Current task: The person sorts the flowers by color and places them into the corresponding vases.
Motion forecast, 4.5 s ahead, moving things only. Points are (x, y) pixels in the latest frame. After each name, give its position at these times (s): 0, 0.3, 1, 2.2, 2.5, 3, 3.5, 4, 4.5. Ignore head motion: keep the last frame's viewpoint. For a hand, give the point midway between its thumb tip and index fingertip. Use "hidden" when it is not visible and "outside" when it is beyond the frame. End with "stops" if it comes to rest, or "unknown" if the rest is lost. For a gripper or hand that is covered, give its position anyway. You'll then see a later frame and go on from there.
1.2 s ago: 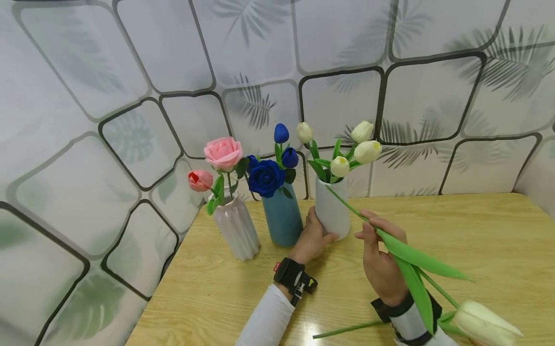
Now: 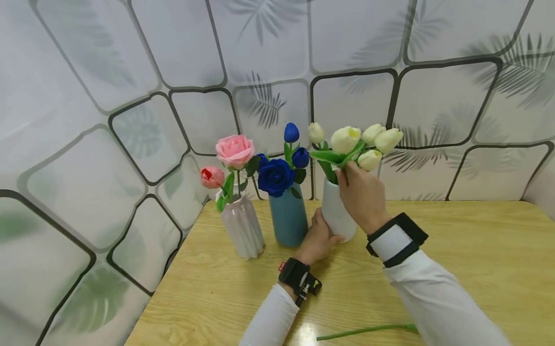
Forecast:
white tulip with green leaves: (343, 154) (334, 163) stops
pale pink tulip with green leaves: (406, 327) (406, 327) (406, 327) (406, 327) (426, 344) (433, 309) (414, 283) (423, 286) (419, 283)
left hand: (332, 220) (332, 220) (332, 220) (316, 251) (302, 259) (296, 260) (296, 259) (295, 262) (286, 269)
right hand: (340, 175) (337, 174) (345, 189) (363, 323) (376, 319) (365, 285) (360, 262) (370, 264) (374, 264)

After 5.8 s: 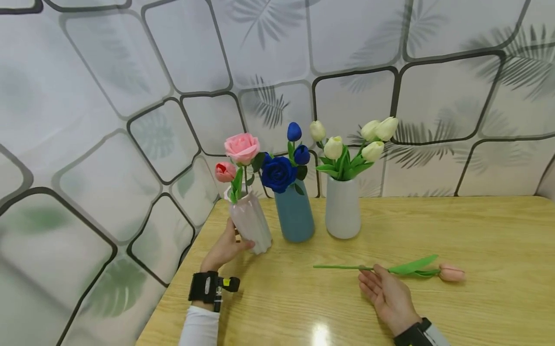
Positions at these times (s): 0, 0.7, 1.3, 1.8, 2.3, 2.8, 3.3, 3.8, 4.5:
pale pink tulip with green leaves: (393, 270) (396, 268) (408, 258) (369, 296) (333, 293) (303, 257) (284, 232) (272, 216) (253, 198)
right hand: (372, 262) (375, 260) (361, 251) (322, 263) (291, 255) (267, 223) unknown

